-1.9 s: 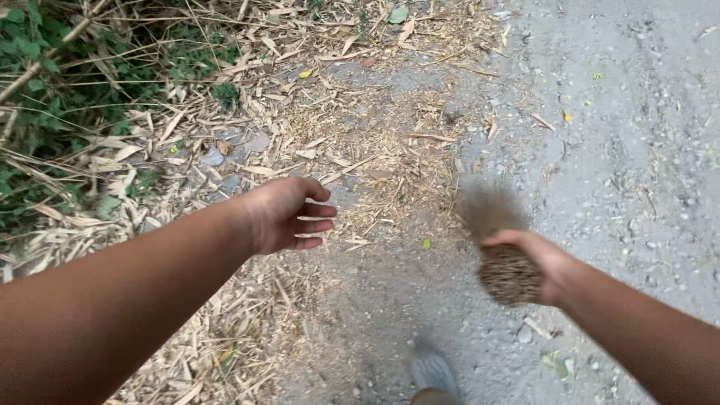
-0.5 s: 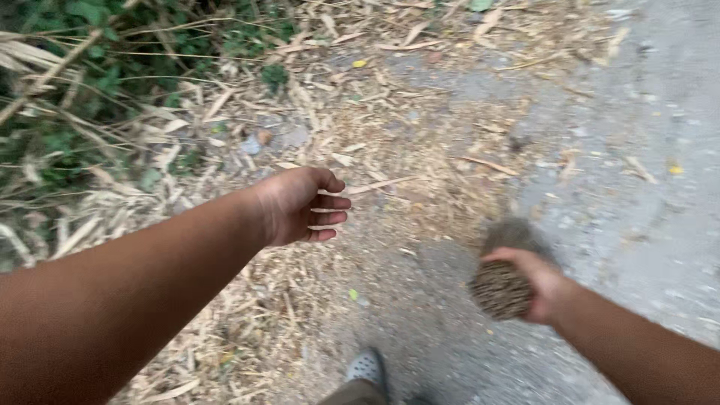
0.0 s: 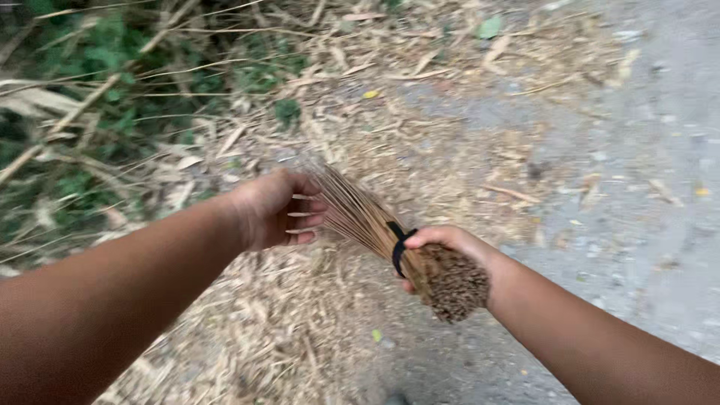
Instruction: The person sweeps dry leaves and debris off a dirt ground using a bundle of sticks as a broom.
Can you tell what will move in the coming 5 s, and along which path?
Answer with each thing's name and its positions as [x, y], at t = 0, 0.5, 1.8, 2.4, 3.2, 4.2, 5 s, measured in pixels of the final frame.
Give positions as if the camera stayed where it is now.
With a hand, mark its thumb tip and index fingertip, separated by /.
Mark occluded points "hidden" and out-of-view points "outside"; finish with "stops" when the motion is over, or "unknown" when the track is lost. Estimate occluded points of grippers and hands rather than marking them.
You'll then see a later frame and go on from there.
stick bundle broom with black band: [403, 249] [559, 243] [484, 175] [604, 136] [481, 133] [337, 163] [324, 217]
left hand: [313, 188]/[318, 196] [370, 168]/[375, 173] [390, 125]/[393, 130] [440, 97]/[443, 103] [406, 96]/[410, 101] [259, 125]/[264, 128] [230, 151]/[233, 158]
right hand: [413, 241]/[404, 260] [538, 217]/[530, 227] [474, 173]/[471, 185] [600, 123]/[592, 138] [489, 125]/[480, 144] [344, 149]/[334, 171] [308, 201]/[313, 216]

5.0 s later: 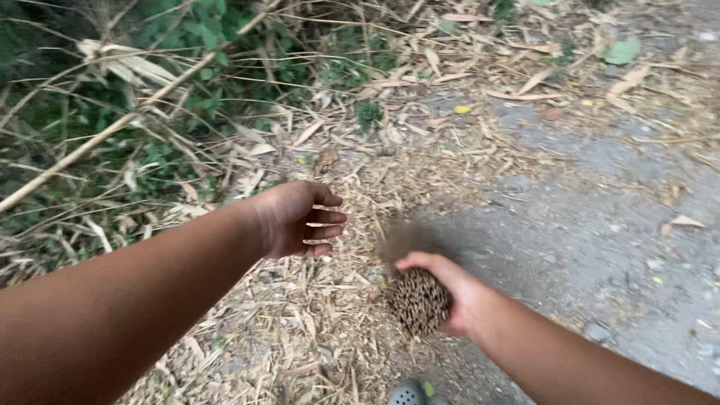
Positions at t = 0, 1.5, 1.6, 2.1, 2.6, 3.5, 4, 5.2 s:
stick bundle broom with black band: [416, 286] [659, 135] [652, 127] [590, 157] [500, 89] [466, 77] [505, 84] [592, 201]
left hand: [335, 201]/[336, 209] [586, 66]/[592, 71] [575, 61]/[577, 67] [444, 85]/[447, 91] [419, 73]/[423, 77] [363, 92]/[368, 96] [384, 64]/[386, 69] [563, 201]/[589, 213]
right hand: [403, 264]/[402, 277] [682, 119]/[647, 147] [673, 113]/[641, 141] [567, 145]/[563, 155] [502, 72]/[495, 91] [470, 52]/[462, 70] [497, 64]/[486, 79] [554, 198]/[594, 224]

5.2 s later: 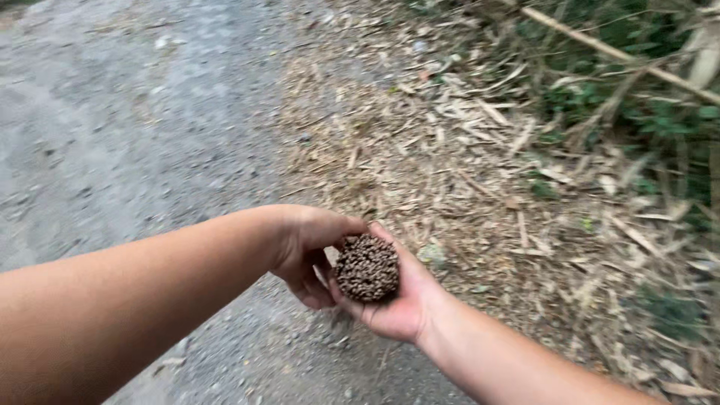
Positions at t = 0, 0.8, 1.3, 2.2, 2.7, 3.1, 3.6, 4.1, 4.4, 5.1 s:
stick bundle broom with black band: [367, 269] [674, 242] [549, 340] [664, 349] outside outside outside outside outside [445, 397]
left hand: [367, 226]/[361, 269] [470, 224]/[469, 239] [447, 253]/[449, 264] [409, 329]/[412, 337] [521, 312]/[521, 322] [672, 328]/[664, 335] outside/[719, 355] outside/[715, 359] [637, 337]/[631, 342] [298, 354]/[304, 359]
right hand: [372, 224]/[345, 243] [701, 216]/[657, 215] [557, 305]/[522, 337] [679, 325]/[634, 330] [707, 380]/[669, 387] outside outside outside outside [456, 353]/[433, 378]

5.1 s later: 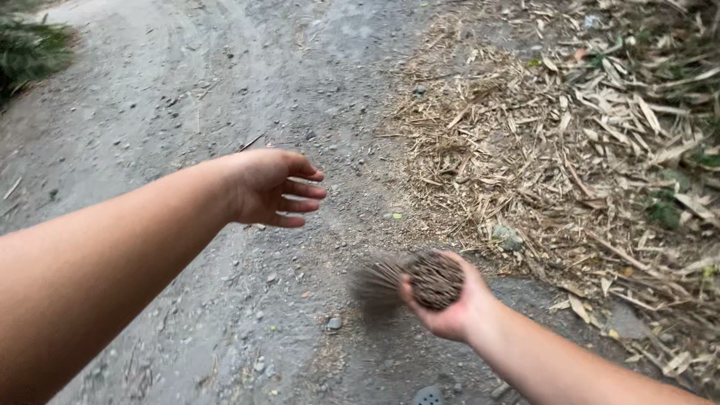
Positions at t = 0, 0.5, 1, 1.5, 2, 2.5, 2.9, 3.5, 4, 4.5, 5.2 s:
stick bundle broom with black band: [414, 282] [582, 258] [538, 256] outside outside [646, 248] outside outside outside outside outside
left hand: [313, 172]/[316, 180] [360, 140]/[363, 150] [448, 120]/[451, 132] [595, 91]/[599, 104] [582, 86]/[584, 99] [547, 102]/[545, 115] [569, 79]/[567, 94] [615, 86]/[615, 96] [693, 66]/[688, 82] [707, 57]/[707, 76] [517, 44]/[518, 56]
right hand: [438, 256]/[411, 265] [600, 231]/[578, 238] [568, 233]/[538, 244] outside outside [683, 229]/[665, 238] outside outside outside outside outside

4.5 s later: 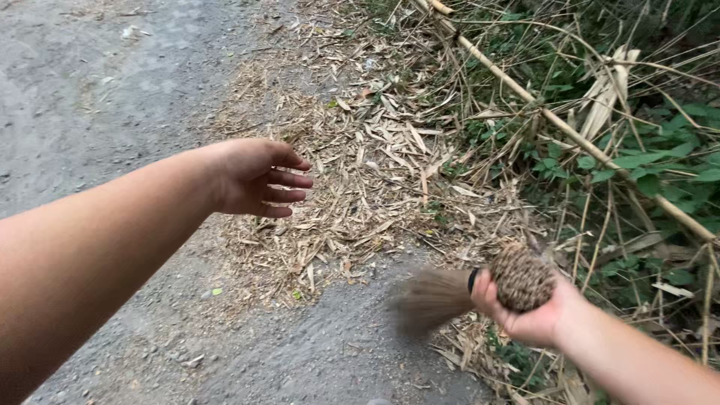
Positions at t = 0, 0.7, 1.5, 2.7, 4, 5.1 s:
stick bundle broom with black band: [484, 288] [389, 212] [273, 255] [369, 223] [387, 153] [261, 191]
left hand: [297, 158]/[306, 172] [147, 157]/[156, 166] outside/[13, 177] [71, 139]/[80, 147] [138, 118]/[150, 128] [21, 130]/[33, 138]
right hand: [518, 267]/[481, 283] [399, 190]/[374, 195] [301, 231]/[285, 246] [375, 204]/[372, 224] [378, 137]/[374, 145] [266, 172]/[273, 187]

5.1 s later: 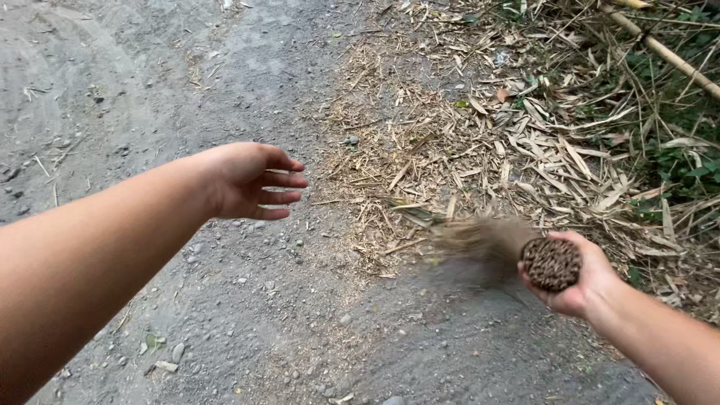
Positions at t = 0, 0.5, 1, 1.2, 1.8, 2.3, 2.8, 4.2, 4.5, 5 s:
stick bundle broom with black band: [529, 256] [453, 254] [513, 242] [600, 213] [450, 193] [454, 201] [435, 162] [358, 113] [395, 145] [428, 93]
left hand: [290, 162]/[299, 172] [308, 153]/[314, 162] [338, 137]/[345, 144] [374, 120]/[379, 131] [337, 106]/[343, 115] [278, 98]/[285, 106] [278, 95]/[286, 103] [310, 36]/[314, 43] [289, 26]/[295, 35] [293, 16]/[297, 23]
right hand: [555, 238]/[541, 251] [473, 233]/[449, 253] [550, 217]/[526, 227] [615, 193]/[600, 212] [465, 166]/[448, 182] [485, 183]/[468, 194] [446, 145]/[431, 161] [373, 93]/[360, 109] [423, 127]/[408, 135] [421, 82]/[419, 97]

